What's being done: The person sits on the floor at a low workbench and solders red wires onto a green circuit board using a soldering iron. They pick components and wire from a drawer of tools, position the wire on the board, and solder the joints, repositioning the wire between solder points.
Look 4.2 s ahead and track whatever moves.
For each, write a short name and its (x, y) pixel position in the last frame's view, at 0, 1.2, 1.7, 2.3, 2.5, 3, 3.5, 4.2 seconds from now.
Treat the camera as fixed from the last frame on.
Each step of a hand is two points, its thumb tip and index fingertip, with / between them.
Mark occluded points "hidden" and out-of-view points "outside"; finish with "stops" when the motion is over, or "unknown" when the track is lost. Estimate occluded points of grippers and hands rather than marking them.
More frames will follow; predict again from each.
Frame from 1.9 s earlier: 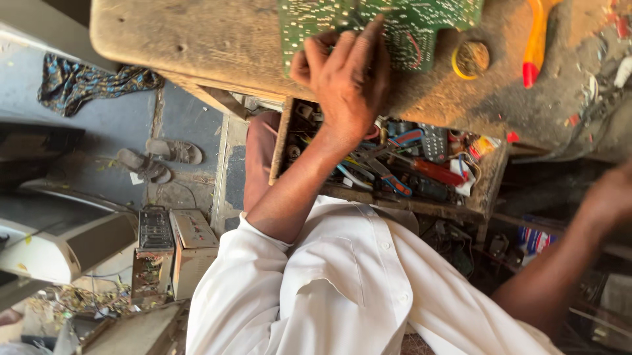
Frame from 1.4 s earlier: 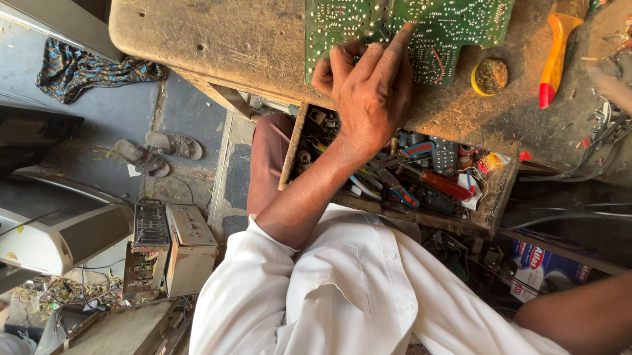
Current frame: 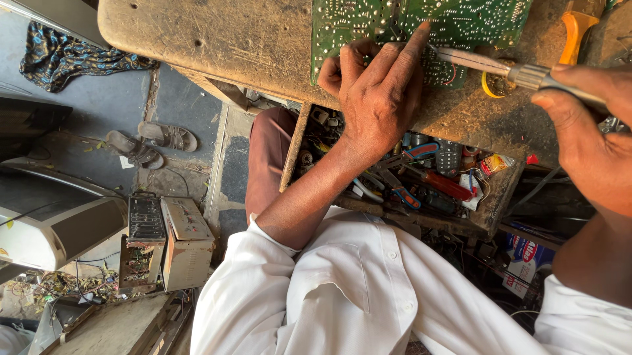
soldering iron: (533, 77) (510, 60) (501, 61) (500, 64) (493, 69) (496, 63) (495, 66) (501, 61)
left hand: (415, 62)/(425, 22) (414, 60)/(424, 20) (413, 56)/(418, 20) (411, 55)/(419, 19) (412, 57)/(417, 21) (411, 54)/(417, 18) (410, 51)/(415, 18) (407, 47)/(410, 13)
right hand: (553, 111)/(564, 89) (521, 85)/(533, 57) (508, 93)/(515, 56) (509, 93)/(517, 61) (508, 101)/(514, 72) (509, 94)/(519, 61) (503, 94)/(515, 65) (517, 85)/(533, 60)

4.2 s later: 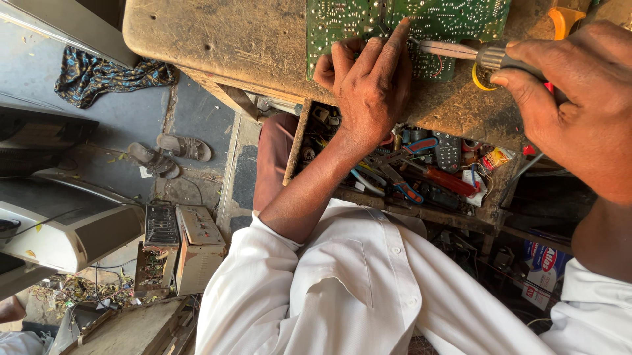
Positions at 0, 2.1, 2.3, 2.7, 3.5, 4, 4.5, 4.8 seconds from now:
soldering iron: (492, 57) outside hidden hidden hidden hidden hidden hidden
left hand: (403, 50)/(403, 17) (367, 52)/(354, 19) (367, 60)/(352, 27) (368, 68)/(354, 43) (317, 137)/(308, 116) (289, 128)/(278, 108) (232, 127)/(243, 104) (329, 162)/(335, 147)
right hand: (507, 79)/(521, 53) outside (623, 167)/(626, 172) unknown

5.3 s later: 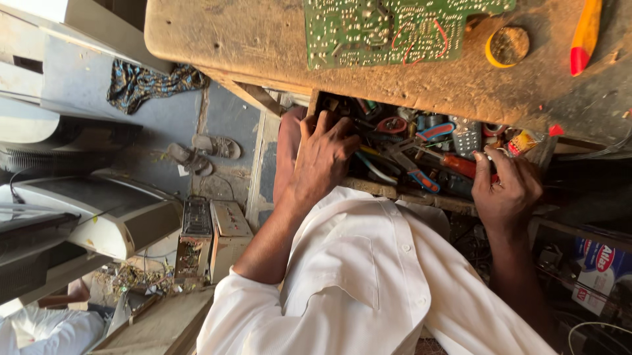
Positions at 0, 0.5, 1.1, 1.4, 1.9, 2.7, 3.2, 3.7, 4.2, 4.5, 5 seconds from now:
short red wire: hidden hidden (411, 149) (417, 144) (406, 144) (407, 146) (412, 149) (397, 191) (384, 153) (379, 130) (368, 117)
wire stripper with blue and red handles: (408, 155) (408, 155) (408, 155) (408, 155) (408, 155) (408, 155) (408, 155) (408, 155) (408, 155) (408, 155) (452, 150)
left hand: (346, 153)/(355, 144) (373, 169)/(387, 151) (367, 149)/(370, 137) (365, 139)/(354, 132) (351, 135)/(340, 134) (342, 120)/(346, 120) (344, 117)/(349, 121) (401, 184)/(405, 159) (385, 152)/(391, 147) (373, 138)/(373, 137) (365, 128)/(370, 130)
right hand: (481, 154)/(488, 152) (435, 170)/(450, 150) (449, 161)/(453, 156) (466, 156)/(474, 155) (463, 159)/(469, 156) (466, 157)/(473, 153) (464, 156)/(474, 157) (421, 170)/(427, 166) (436, 149)/(435, 126) (432, 144)/(414, 123) (455, 171)/(470, 160)

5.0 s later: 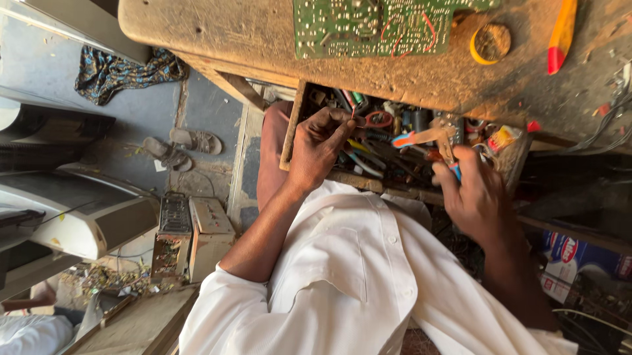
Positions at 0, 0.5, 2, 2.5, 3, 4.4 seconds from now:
short red wire: (354, 112) (392, 116) (398, 133) (397, 132) (393, 142) (372, 119)
wire stripper with blue and red handles: (436, 144) (380, 190) (417, 148) (416, 147) (422, 144) (410, 151)
left hand: (350, 123)/(355, 125) (387, 127)/(393, 119) (398, 140)/(405, 129) (397, 139)/(403, 129) (409, 152)/(383, 148) (374, 129)/(376, 118)
right hand: (437, 167)/(451, 156) (373, 196)/(382, 182) (415, 150)/(423, 133) (414, 150)/(424, 142) (421, 151)/(429, 150) (462, 60)/(503, 31)

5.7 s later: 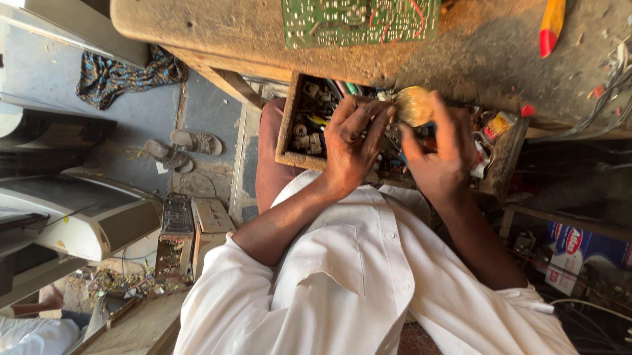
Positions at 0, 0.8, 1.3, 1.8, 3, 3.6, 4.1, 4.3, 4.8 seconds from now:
soldering iron: hidden hidden hidden hidden (496, 147) (492, 146) (485, 145) (527, 143) (559, 133)
short red wire: (389, 104) (368, 106) (367, 107) (369, 106) (397, 115) (402, 119) (400, 117) (385, 115) (382, 115)
round yellow flux tin: (414, 106) (477, 65) stops
left hand: (390, 113)/(388, 101) (366, 112)/(363, 103) (364, 112)/(362, 103) (372, 113)/(370, 103) (398, 123)/(399, 119) (401, 126)/(400, 120) (392, 126)/(392, 121) (384, 126)/(383, 119) (384, 123)/(385, 112)
right hand: (408, 125)/(437, 92) outside unknown

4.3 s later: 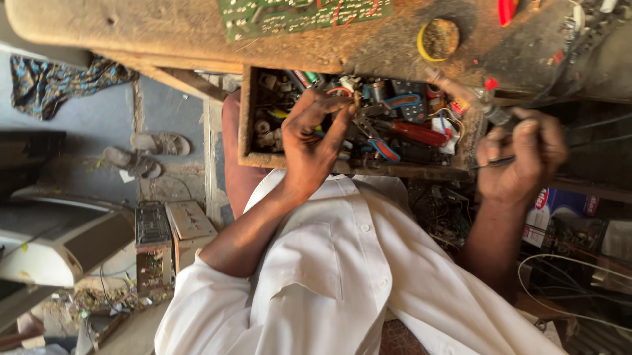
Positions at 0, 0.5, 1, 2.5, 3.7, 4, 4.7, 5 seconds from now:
soldering iron: (494, 111) (524, 99) (513, 90) (561, 87) (482, 54) (480, 49) (493, 38) (493, 35)
short red wire: (351, 100) (348, 99) (343, 96) (282, 78) (292, 79) (294, 79) stops
left hand: (351, 111)/(349, 103) (351, 108)/(351, 96) (349, 101)/(347, 90) (358, 38)/(352, 13) (373, 48)/(361, 21) (374, 49)/(363, 20) (377, 42)/(369, 14) (378, 42)/(368, 14)
right hand: (529, 122)/(518, 125) (555, 106)/(550, 109) (542, 98)/(545, 97) (583, 127)/(562, 134) (509, 89)/(519, 68) (511, 83)/(517, 61) (529, 65)/(536, 49) (531, 70)/(536, 49)

